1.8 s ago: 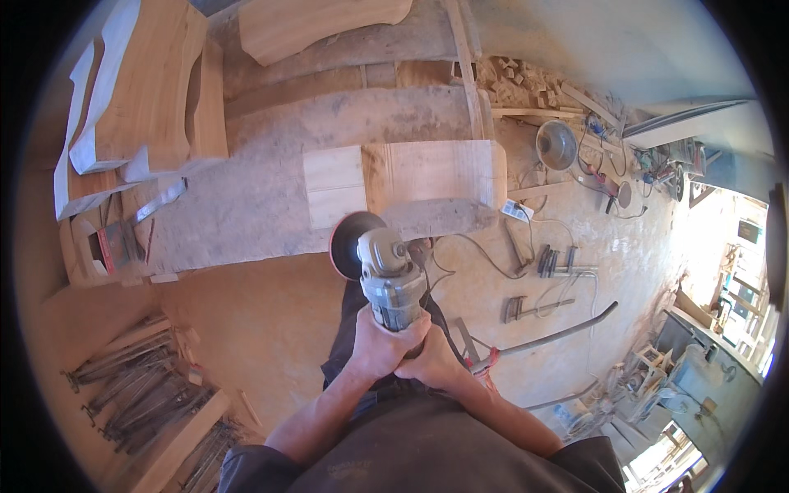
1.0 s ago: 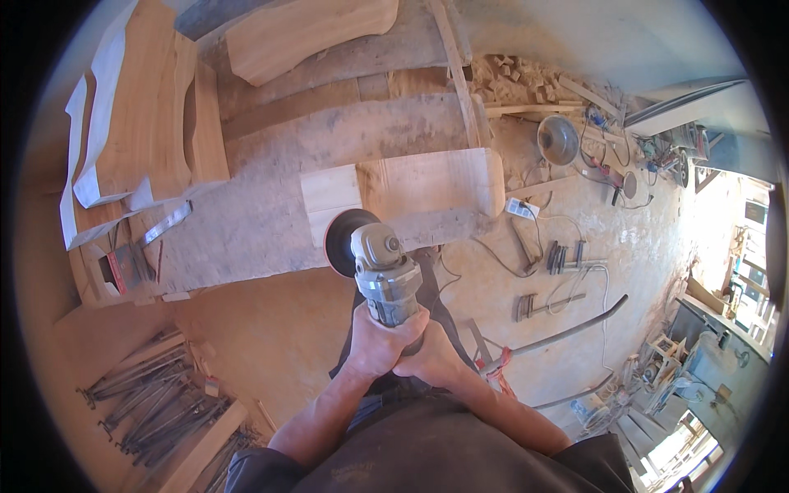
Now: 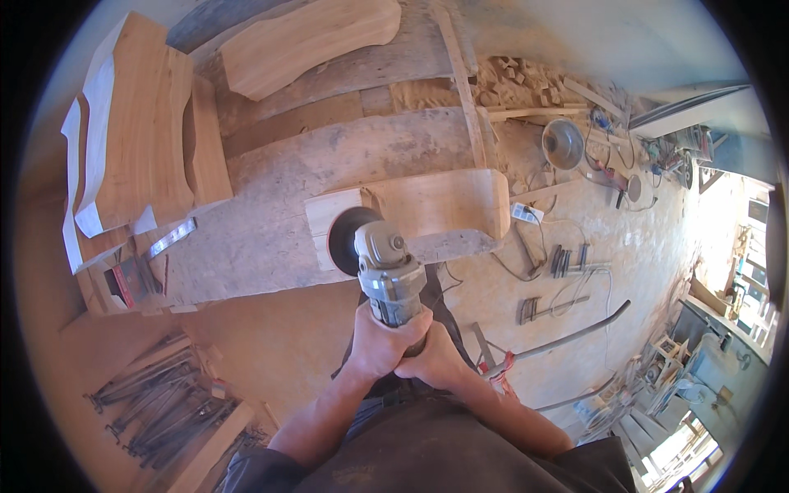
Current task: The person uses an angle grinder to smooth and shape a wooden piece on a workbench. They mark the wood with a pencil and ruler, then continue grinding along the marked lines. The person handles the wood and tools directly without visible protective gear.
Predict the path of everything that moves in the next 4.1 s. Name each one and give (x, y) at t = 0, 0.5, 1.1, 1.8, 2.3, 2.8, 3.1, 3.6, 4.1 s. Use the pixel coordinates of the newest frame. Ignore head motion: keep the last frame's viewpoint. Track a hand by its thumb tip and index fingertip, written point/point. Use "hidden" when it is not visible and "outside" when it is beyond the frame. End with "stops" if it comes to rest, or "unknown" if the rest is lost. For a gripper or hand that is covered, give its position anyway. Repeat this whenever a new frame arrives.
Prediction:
grey angle grinder with sanding disc: (390, 275) (386, 261) (440, 311) (404, 317) (402, 309) (395, 274) (387, 252) (389, 264) (395, 278)
left hand: (426, 315)/(420, 308) (423, 305)/(417, 299) (462, 352)/(455, 337) (435, 353)/(431, 344) (431, 347)/(430, 339) (428, 317)/(424, 309) (424, 300)/(420, 292) (423, 304)/(421, 296) (429, 315)/(425, 308)
right hand: (391, 359)/(394, 335) (388, 353)/(392, 325) (425, 392)/(426, 353) (403, 390)/(409, 346) (400, 382)/(404, 353) (392, 364)/(397, 325) (388, 349)/(392, 315) (391, 356)/(397, 311) (398, 360)/(404, 320)

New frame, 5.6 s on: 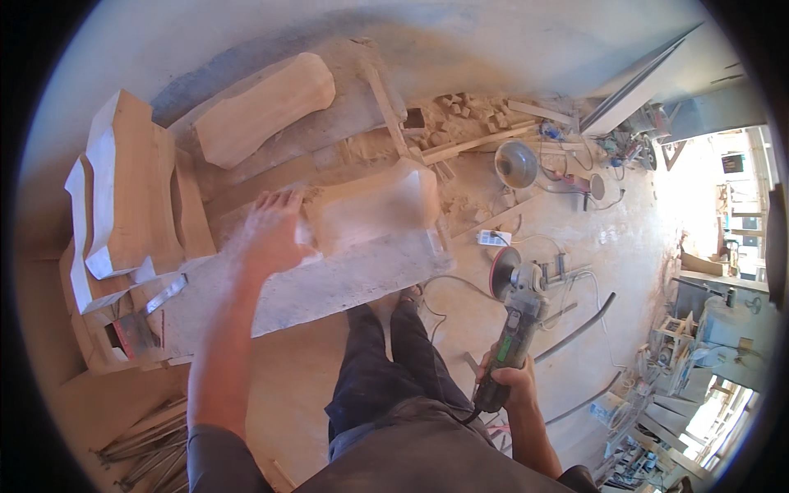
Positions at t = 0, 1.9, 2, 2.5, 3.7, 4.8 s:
grey angle grinder with sanding disc: (519, 318) (366, 309) (364, 305) (350, 296) (335, 274) (329, 271)
carved wooden leg piece: (348, 214) (361, 240) stops
left hand: (303, 251)/(301, 189) (395, 338)/(392, 329) (393, 335)/(390, 327) (380, 323)/(378, 318) (367, 307)/(366, 300) (362, 300)/(363, 294)
right hand: (500, 375)/(493, 352) (384, 386)/(384, 352) (382, 383)/(382, 351) (369, 376)/(368, 344) (353, 357)/(352, 335) (349, 351)/(350, 326)

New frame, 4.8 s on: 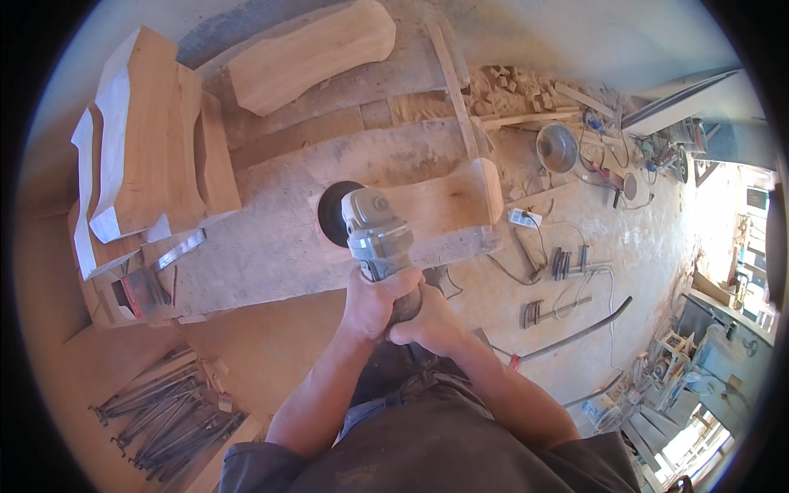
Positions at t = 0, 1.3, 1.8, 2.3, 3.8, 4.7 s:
grey angle grinder with sanding disc: (377, 240) (392, 238) (399, 273) (395, 261) (411, 291) (390, 308)
left hand: (414, 278)/(413, 270) (427, 272)/(426, 265) (432, 305)/(428, 299) (429, 294)/(427, 286) (445, 322)/(439, 314) (431, 337)/(424, 330)
right hand: (390, 330)/(390, 301) (405, 331)/(405, 287) (412, 358)/(415, 315) (408, 347)/(408, 312) (421, 372)/(420, 348) (410, 385)/(405, 357)

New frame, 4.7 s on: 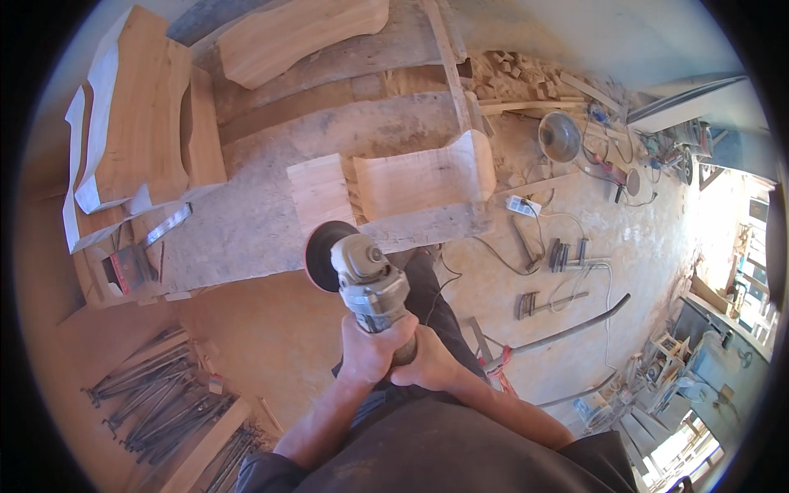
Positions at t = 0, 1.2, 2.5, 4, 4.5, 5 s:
grey angle grinder with sanding disc: (370, 287) (382, 278) (421, 245) (415, 239) (410, 227) (452, 256)
left hand: (411, 320)/(405, 312) (415, 314)/(410, 303) (449, 283)/(449, 276) (447, 274)/(448, 269) (445, 263)/(447, 260) (467, 303)/(483, 280)
right hand: (388, 371)/(385, 340) (391, 365)/(389, 342) (420, 332)/(433, 291) (419, 324)/(433, 283) (420, 315)/(435, 274) (443, 333)/(459, 292)

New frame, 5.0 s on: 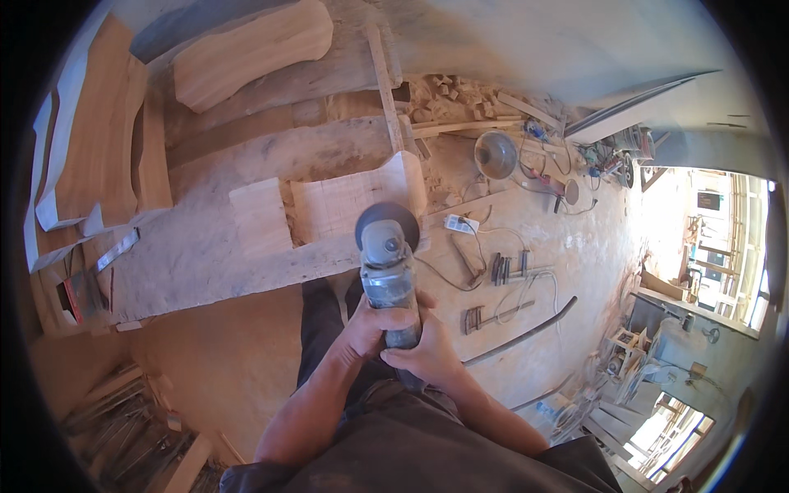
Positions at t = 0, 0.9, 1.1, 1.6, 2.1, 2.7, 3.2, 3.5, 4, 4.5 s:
grey angle grinder with sanding disc: (388, 274) (419, 233) (421, 194) (432, 261) (431, 259) (427, 180) (471, 279) (464, 253) (447, 250) (443, 233)
carved wooden leg piece: (329, 207) (328, 209) (326, 210) (333, 211) (332, 210) (334, 211) (331, 211) (323, 210) (316, 214) (312, 214)
left hand: (407, 317)/(421, 294) (285, 177)/(264, 168) (286, 176)/(268, 172) (286, 180)/(272, 175) (288, 178)/(274, 176) (284, 178)/(274, 179) (285, 178)/(271, 176) (274, 178)/(261, 175) (266, 182)/(256, 179) (264, 183)/(255, 182)
right hand: (387, 349)/(399, 308) (410, 306)/(430, 272) (411, 266)/(433, 233) (418, 329)/(437, 300) (418, 329)/(440, 299) (421, 256)/(439, 226) (454, 354)/(450, 320) (456, 319)/(440, 303) (444, 315)/(428, 294) (450, 294)/(429, 272)

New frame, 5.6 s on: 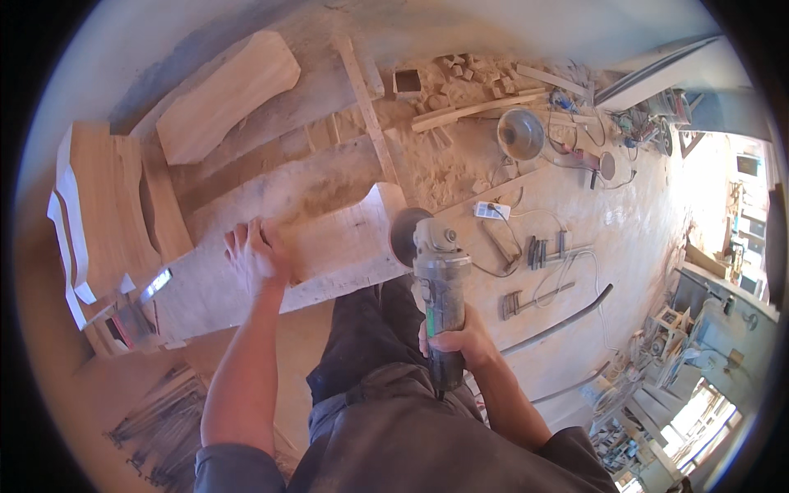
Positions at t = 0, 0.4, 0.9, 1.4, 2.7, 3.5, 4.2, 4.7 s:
grey angle grinder with sanding disc: (440, 274) (427, 261) (429, 274) (431, 280) (434, 255) (473, 283) (444, 268) (445, 257)
left hand: (266, 223)/(260, 219) (266, 225)/(260, 220) (269, 223)/(263, 219) (269, 223)/(261, 218) (264, 224)/(260, 220) (265, 231)/(253, 219) (482, 301)/(473, 290) (482, 295)/(474, 285)
right hand: (433, 337)/(425, 309) (423, 336)/(418, 305) (426, 350)/(420, 318) (423, 347)/(419, 320) (442, 325)/(425, 297) (472, 344)/(455, 317) (458, 339)/(443, 302) (456, 329)/(446, 296)

